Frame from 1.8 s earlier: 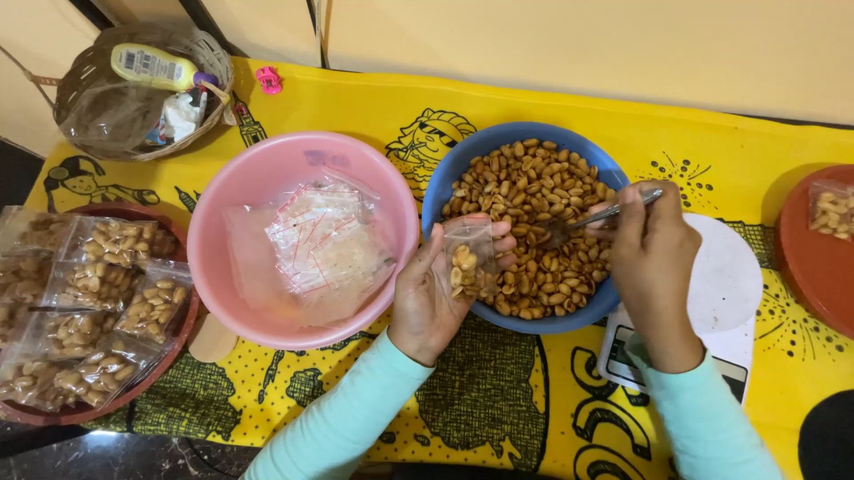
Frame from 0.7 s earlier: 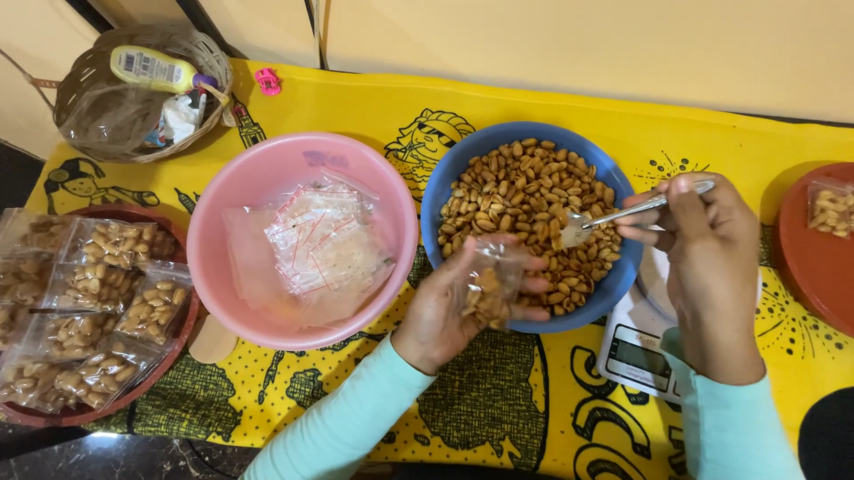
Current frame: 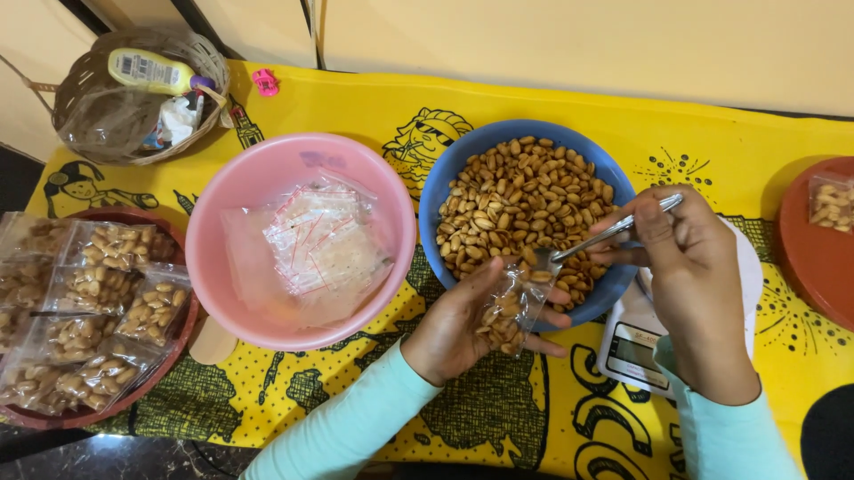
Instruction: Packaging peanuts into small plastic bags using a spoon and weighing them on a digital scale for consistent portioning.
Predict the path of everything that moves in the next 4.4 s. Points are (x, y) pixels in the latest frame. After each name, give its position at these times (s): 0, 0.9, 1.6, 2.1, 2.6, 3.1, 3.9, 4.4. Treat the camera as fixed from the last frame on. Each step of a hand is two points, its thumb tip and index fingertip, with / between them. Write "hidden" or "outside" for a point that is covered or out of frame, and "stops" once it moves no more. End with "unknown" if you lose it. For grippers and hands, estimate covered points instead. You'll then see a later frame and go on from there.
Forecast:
metal spoon: (602, 236) (609, 273) (608, 286) (588, 317) (577, 337) (609, 293) (688, 240) (571, 211)
small clear bag of peanuts: (511, 309) (521, 325) (526, 330) (530, 342) (540, 356) (534, 342) (533, 347) (537, 354)
left hand: (499, 258)/(559, 275) (523, 276)/(568, 293) (529, 282)/(576, 298) (540, 302)/(580, 318) (556, 330)/(587, 343) (533, 293)/(586, 320) (537, 303)/(589, 329) (546, 314)/(596, 339)
right hand: (644, 196)/(626, 215) (651, 240)/(636, 240) (650, 267)/(634, 258) (610, 299)/(583, 301) (592, 307)/(573, 293) (647, 277)/(625, 263) (778, 201)/(754, 207) (599, 194)/(590, 199)

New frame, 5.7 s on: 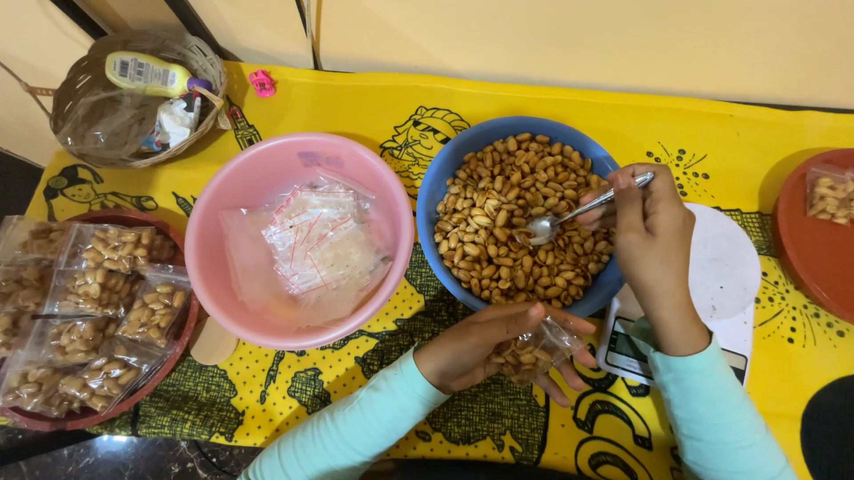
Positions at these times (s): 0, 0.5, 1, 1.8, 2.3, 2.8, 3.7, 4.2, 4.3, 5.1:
metal spoon: (587, 207) (574, 211) (634, 222) (610, 265) (635, 246) (605, 208) (608, 202) (637, 229) (627, 239) (610, 271)
small clear bag of peanuts: (535, 351) (533, 349) (523, 328) stops
left hand: (542, 310)/(593, 333) (538, 306)/(592, 330) (516, 284)/(575, 296) stops
right hand: (624, 174)/(615, 182) (612, 174)/(596, 185) (679, 174)/(663, 187) (661, 235)/(650, 236) (695, 205)/(684, 212) (632, 181)/(630, 186) (645, 165)/(634, 178) (683, 177)/(666, 192) (675, 185)/(656, 205) (647, 235)/(635, 233)

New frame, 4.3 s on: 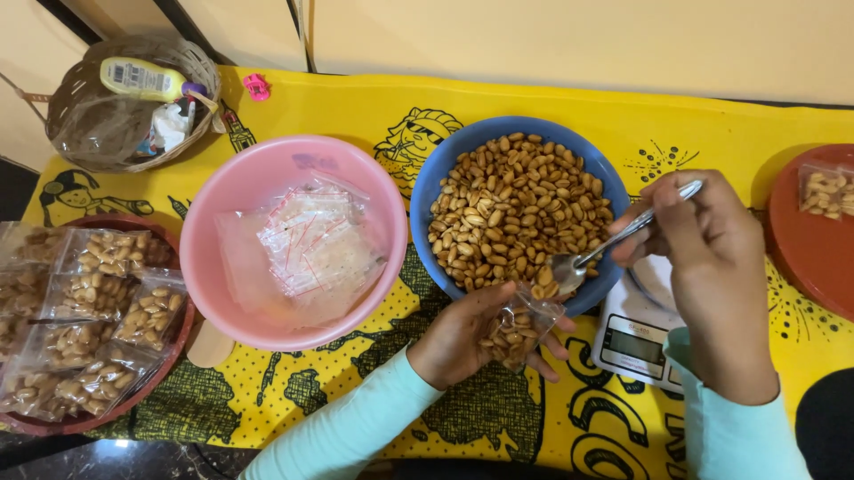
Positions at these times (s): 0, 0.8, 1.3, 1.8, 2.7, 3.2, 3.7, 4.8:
metal spoon: (618, 236) (601, 268) (638, 210) (562, 214) (569, 214) (622, 223) (605, 275) (596, 275)
small clear bag of peanuts: (518, 328) (520, 329) (529, 341) (532, 346) (529, 344) (525, 333) (519, 331) (517, 330)
left hand: (513, 283)/(570, 298) (514, 284)/(572, 297) (529, 300)/(586, 323) (533, 306)/(590, 328) (529, 302)/(587, 324) (519, 290)/(579, 309) (511, 285)/(569, 294) (506, 285)/(570, 297)
right hand: (664, 182)/(646, 202) (637, 232)/(625, 230) (698, 175)/(692, 179) (582, 195)/(578, 196) (602, 175)/(595, 187) (670, 169)/(653, 180) (646, 250)/(638, 250) (641, 244)/(630, 247)

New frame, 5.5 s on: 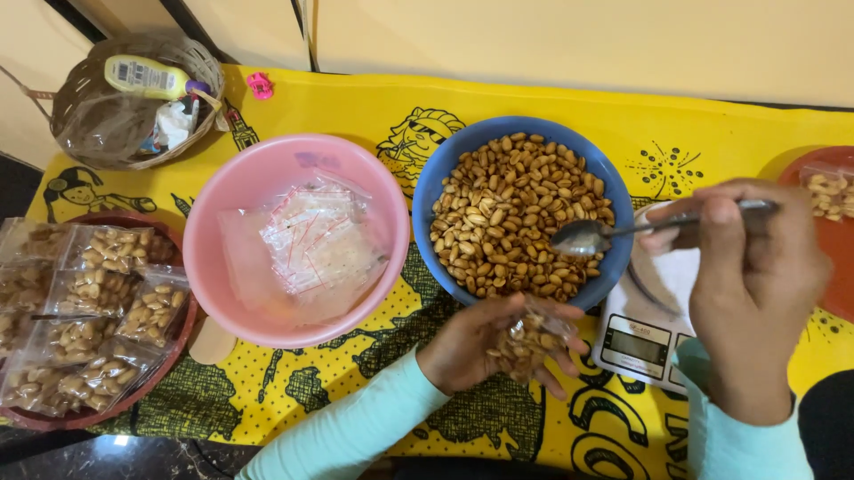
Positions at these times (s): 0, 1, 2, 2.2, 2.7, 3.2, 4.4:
metal spoon: (657, 224) (599, 209) (588, 203) (577, 210) (582, 199) (627, 239) (620, 282)
left hand: (524, 297)/(584, 322) (537, 309)/(594, 333) (537, 310)/(592, 332) (536, 310)/(593, 332) (534, 307)/(591, 330) (526, 299)/(588, 314) (544, 332)/(579, 322)
right hand: (716, 194)/(712, 202) (625, 175)/(622, 184) (627, 178)/(618, 183) (612, 184)/(609, 189) (622, 169)/(614, 177) (669, 179)/(655, 195) (661, 240)/(649, 241)

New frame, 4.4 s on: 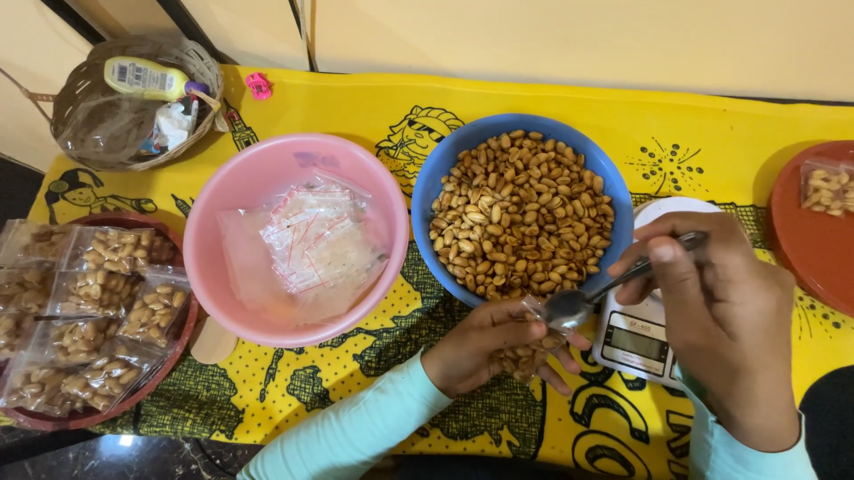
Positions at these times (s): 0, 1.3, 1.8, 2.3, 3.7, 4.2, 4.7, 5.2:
metal spoon: (619, 279) (589, 215) (593, 213) (580, 220) stops
small clear bag of peanuts: (528, 347) (521, 332) (516, 313) (525, 310) (695, 308) (705, 252) stops
left hand: (544, 330)/(580, 320) (529, 307)/(559, 304) (519, 293)/(511, 300) (527, 304)/(526, 299) (541, 321)/(557, 315) (568, 354)/(577, 329) (568, 361)/(572, 347) (572, 364)/(570, 359)
right hand: (660, 236)/(648, 238) (617, 190)/(613, 188) (636, 208)/(622, 207) (543, 311)/(537, 301) (746, 331)/(732, 307) (706, 285)/(716, 276) (821, 311)/(815, 311) (752, 304)/(773, 296)

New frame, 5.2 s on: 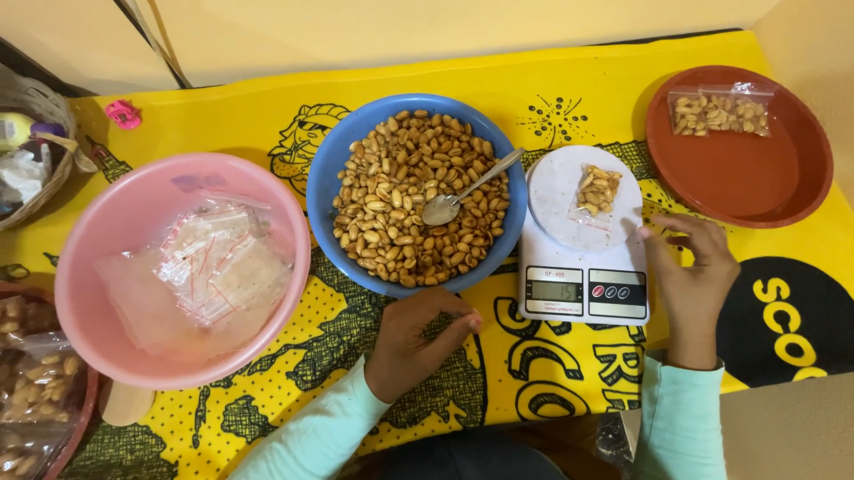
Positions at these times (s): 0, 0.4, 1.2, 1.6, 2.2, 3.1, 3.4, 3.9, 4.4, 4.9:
metal spoon: (474, 185) (474, 185) (474, 185) (477, 181) (509, 196) (495, 206) (496, 208) (509, 191) (518, 177) (522, 190)
small clear bag of peanuts: (595, 195) (595, 190) (453, 275) (444, 264) (441, 267) (441, 263) (437, 257) (433, 231) (410, 232) (410, 233)
left hand: (478, 322)/(480, 317) (475, 322)/(480, 316) (429, 282)/(470, 257) (439, 285)/(456, 254) (439, 282)/(453, 259) (438, 280)/(453, 245) (434, 273)/(428, 248) (447, 248)/(422, 200) (426, 247)/(400, 202) (424, 247)/(399, 204)
right hand: (641, 228)/(655, 217) (598, 228)/(600, 212) (485, 202)/(482, 200) (504, 166)/(516, 150) (568, 170)/(554, 172) (532, 172)/(522, 176) (531, 165)/(521, 170) (550, 160)/(541, 157) (559, 148)/(553, 152) (579, 178)/(581, 171)

